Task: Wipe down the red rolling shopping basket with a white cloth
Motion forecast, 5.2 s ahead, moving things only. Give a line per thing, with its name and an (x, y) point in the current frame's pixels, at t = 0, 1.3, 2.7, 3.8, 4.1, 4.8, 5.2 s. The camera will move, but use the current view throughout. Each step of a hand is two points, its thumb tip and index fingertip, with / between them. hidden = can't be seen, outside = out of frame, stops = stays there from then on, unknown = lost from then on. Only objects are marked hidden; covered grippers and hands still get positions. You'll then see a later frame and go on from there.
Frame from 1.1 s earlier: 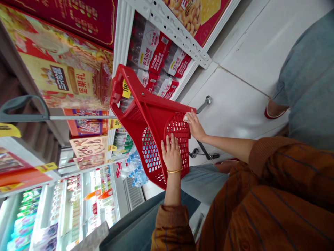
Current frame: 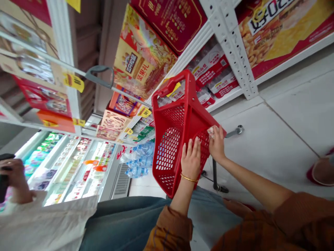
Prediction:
red rolling shopping basket: (184, 132) (178, 128) (173, 134) (168, 132) stops
white cloth: (211, 131) hidden (192, 136) (186, 115) (185, 122) (183, 116) (178, 118)
left hand: (197, 154)/(201, 142) (198, 152)/(190, 140) (186, 148)/(183, 133) (181, 143)/(178, 129) (182, 143)/(178, 128) (180, 143)/(174, 128) (181, 143)/(178, 128)
right hand: (212, 137)/(213, 125) (189, 142)/(187, 131) (201, 139)/(190, 131) (187, 119)/(183, 113) (187, 127)/(183, 121) (186, 121)/(182, 115) (180, 122)/(175, 116)

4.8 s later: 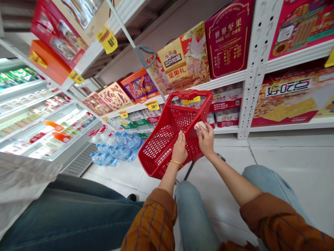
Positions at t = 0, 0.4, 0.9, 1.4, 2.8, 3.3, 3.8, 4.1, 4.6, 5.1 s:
red rolling shopping basket: (176, 135) (176, 135) (176, 135) (175, 135) (181, 138) (183, 139) stops
white cloth: (199, 126) (193, 126) (189, 134) (186, 129) (209, 119) (211, 122) (213, 120) (218, 118) (223, 115) (219, 121)
left hand: (182, 148)/(185, 132) (183, 148)/(188, 134) (182, 147)/(187, 132) (187, 146)/(186, 132) (189, 151)/(188, 140) (205, 138)/(200, 128) (209, 131)/(209, 125) stops
right hand: (200, 132)/(198, 125) (193, 130)/(191, 123) (192, 138)/(187, 132) (189, 135)/(182, 131) (214, 123)/(205, 120) (217, 127)/(205, 123) (216, 128)/(207, 125) (222, 123)/(212, 121) (225, 122)/(215, 119) (221, 126)/(213, 124)

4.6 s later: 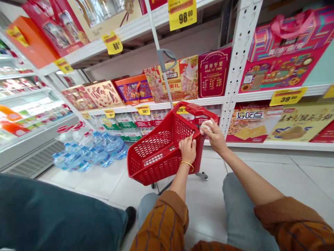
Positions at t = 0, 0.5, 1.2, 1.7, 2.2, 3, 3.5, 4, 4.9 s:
white cloth: (206, 128) (202, 132) (208, 129) (203, 134) (208, 132) (197, 140) (207, 134) (209, 135) (206, 137)
left hand: (193, 140)/(193, 134) (193, 140)/(193, 136) (191, 141)/(192, 137) (193, 143)/(191, 138) (191, 141)/(192, 138) (190, 142)/(192, 140) (193, 143)/(191, 140) (187, 145)/(188, 142) (196, 140)/(198, 136)
right hand: (206, 133)/(199, 130) (203, 136)/(197, 134) (208, 135)/(201, 131) (206, 140)/(199, 137) (210, 138)/(203, 133) (199, 149)/(193, 146) (211, 140)/(204, 137) (212, 139)/(204, 134) (208, 143)/(201, 140)

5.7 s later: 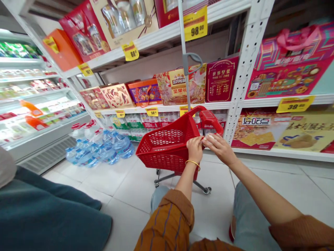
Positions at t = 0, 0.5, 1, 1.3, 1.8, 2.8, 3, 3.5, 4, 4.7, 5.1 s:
white cloth: (206, 140) (224, 133) (215, 136) (217, 137) (217, 136) (213, 131) (209, 136) (206, 130) (205, 130) (206, 126) (207, 125)
left hand: (201, 141)/(204, 138) (201, 141)/(204, 138) (201, 141)/(203, 138) (201, 141)/(204, 139) (209, 141)/(209, 136) (209, 146)/(206, 143) (209, 144)/(206, 142) (206, 140)/(204, 138) stops
right hand: (211, 147)/(203, 143) (225, 137)/(219, 130) (216, 144)/(209, 140) (218, 139)/(213, 136) (218, 138)/(213, 135) (213, 130)/(208, 131) (210, 135)/(207, 134) (208, 129)/(204, 130) (206, 130)/(203, 131) (206, 127)/(202, 128) (207, 125)/(204, 126)

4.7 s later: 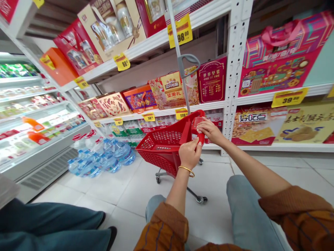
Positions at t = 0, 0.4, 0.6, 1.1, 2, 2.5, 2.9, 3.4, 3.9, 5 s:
red rolling shopping basket: (171, 144) (172, 144) (172, 144) (172, 145) (177, 146) (179, 145) (179, 144) (177, 145) (177, 145) (180, 144)
white cloth: (199, 128) (200, 126) (200, 136) (198, 127) (196, 141) (188, 143) (193, 140) (185, 144) (194, 136) (196, 134)
left hand: (200, 143)/(201, 139) (200, 143)/(201, 139) (200, 143)/(201, 139) (199, 145)/(200, 141) (184, 157)/(189, 156) (192, 158)/(190, 148) (190, 159)/(192, 149) (191, 159)/(192, 149) (190, 159)/(191, 150) (182, 159)/(185, 151)
right hand: (199, 129)/(196, 130) (200, 127)/(197, 128) (200, 136)/(196, 136) (199, 128)/(197, 130) (198, 144)/(193, 140) (192, 147)/(187, 143) (194, 141)/(190, 139) (188, 145)/(184, 143) (195, 136)/(192, 136) (198, 136)/(194, 134)

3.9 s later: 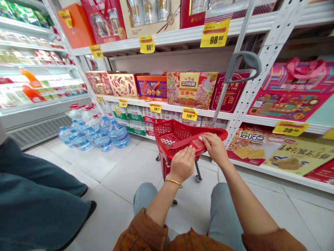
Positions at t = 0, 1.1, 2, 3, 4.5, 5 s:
white cloth: (201, 137) (203, 136) (196, 143) (205, 144) (207, 141) (214, 139)
left hand: (193, 157)/(196, 149) (186, 155)/(190, 149) (195, 151)/(196, 142) (196, 151)/(196, 143) (194, 152)/(195, 144) (191, 152)/(193, 145)
right hand: (202, 138)/(199, 137) (205, 138)/(201, 135) (197, 151)/(193, 142) (206, 150)/(203, 141) (208, 144)/(204, 141) (214, 144)/(211, 139)

